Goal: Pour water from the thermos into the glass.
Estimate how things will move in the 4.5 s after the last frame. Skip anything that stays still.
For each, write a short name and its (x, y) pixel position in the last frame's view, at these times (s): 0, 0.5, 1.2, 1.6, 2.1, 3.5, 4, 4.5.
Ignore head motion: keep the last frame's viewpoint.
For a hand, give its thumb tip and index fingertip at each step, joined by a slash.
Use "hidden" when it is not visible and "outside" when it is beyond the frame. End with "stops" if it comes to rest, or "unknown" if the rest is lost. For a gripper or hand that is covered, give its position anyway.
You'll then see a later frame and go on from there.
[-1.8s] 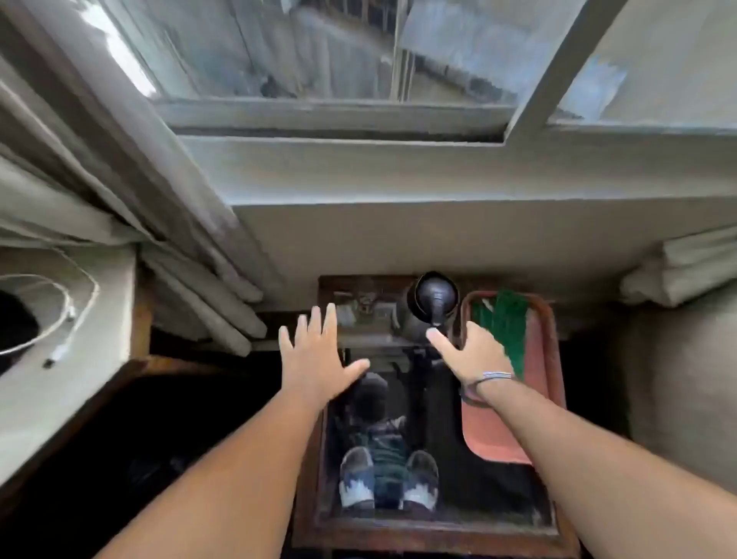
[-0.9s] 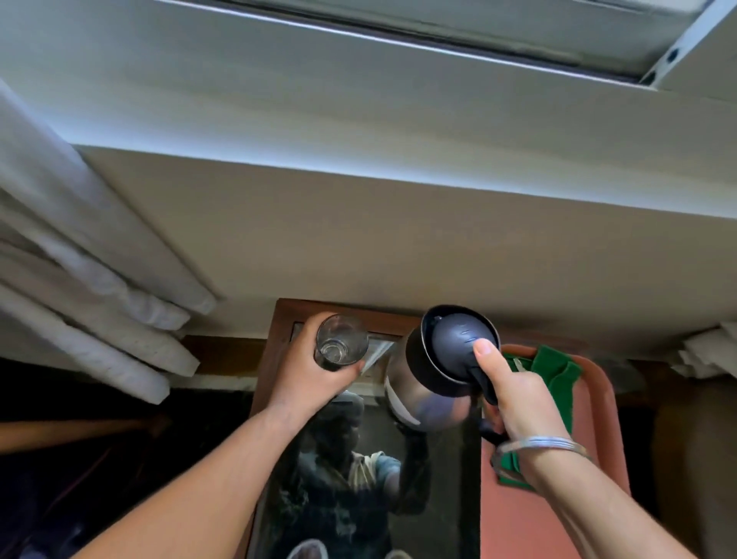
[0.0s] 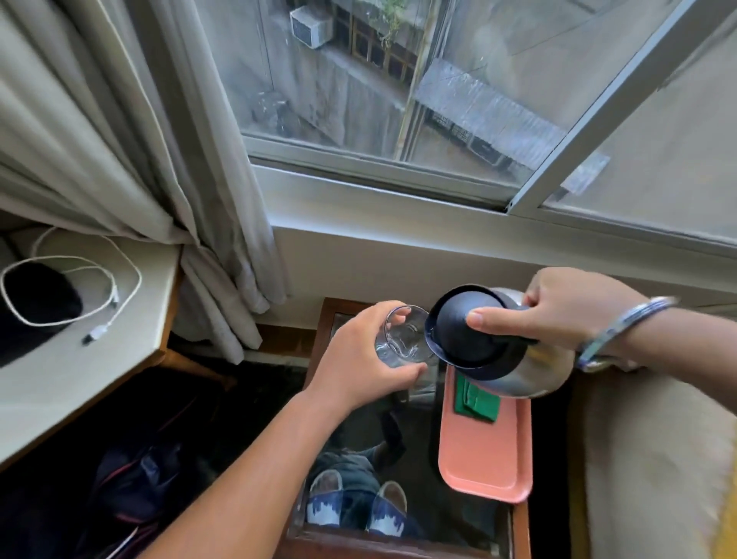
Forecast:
clear drinking glass: (404, 340) (431, 337) (482, 349) (498, 349) (509, 341) (530, 327) (524, 322) (509, 329)
steel thermos with black lid: (502, 341) (536, 299) (603, 292) (608, 280) (616, 244) hidden (615, 205) (578, 231)
left hand: (421, 366)/(412, 312) (461, 370)/(438, 305) (529, 388)/(481, 312) (547, 394)/(496, 317) (555, 382)/(508, 308) (581, 373)/(534, 304) (578, 367)/(525, 295) (555, 371)/(512, 304)
right hand: (468, 325)/(558, 327) (498, 309)/(620, 291) (583, 354)/(724, 294) (606, 370)/outside (657, 356)/outside unknown

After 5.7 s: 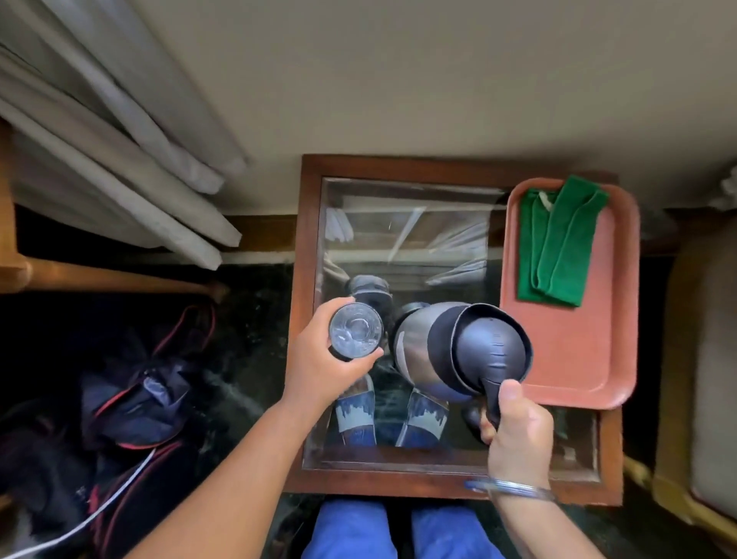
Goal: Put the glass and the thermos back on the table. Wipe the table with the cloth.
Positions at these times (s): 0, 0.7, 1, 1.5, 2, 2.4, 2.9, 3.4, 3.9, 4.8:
steel thermos with black lid: (455, 350) (456, 373) stops
folded green cloth: (558, 243) (558, 243) (550, 238) (438, 244) (372, 203) (356, 201) (437, 212) (409, 209) (386, 218) (392, 202)
left hand: (383, 351)/(355, 300) (375, 313)/(333, 252) (374, 265)/(340, 214) (371, 277)/(340, 224) (370, 282)/(316, 220) (371, 283)/(316, 218) (370, 283)/(334, 229) stops
right hand: (502, 386)/(498, 428) (554, 285)/(583, 288) (536, 251)/(549, 263) (462, 247)/(476, 231) (370, 239)/(352, 206) (356, 234)/(334, 209) (428, 231)/(426, 194) (398, 245)/(386, 212) (392, 242)/(371, 217) (386, 243)/(373, 206)

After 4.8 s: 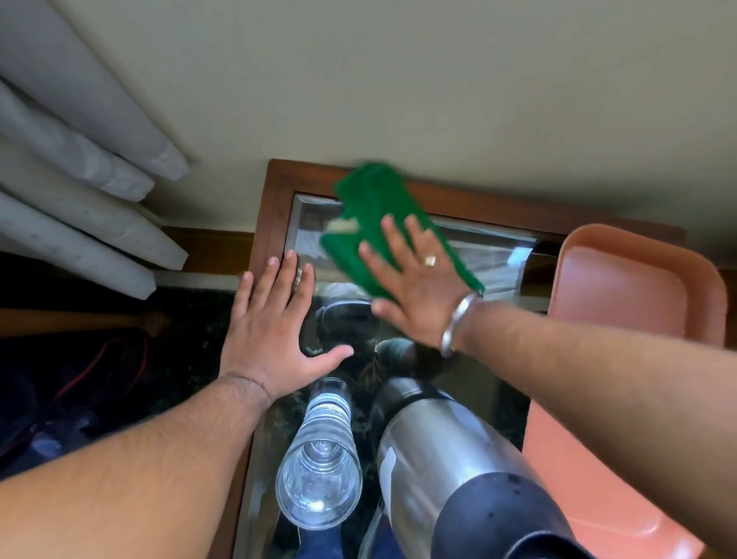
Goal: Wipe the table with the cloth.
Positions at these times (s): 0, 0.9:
folded green cloth: (389, 240) (472, 277)
right hand: (377, 297)/(364, 243) (509, 274)/(510, 271)

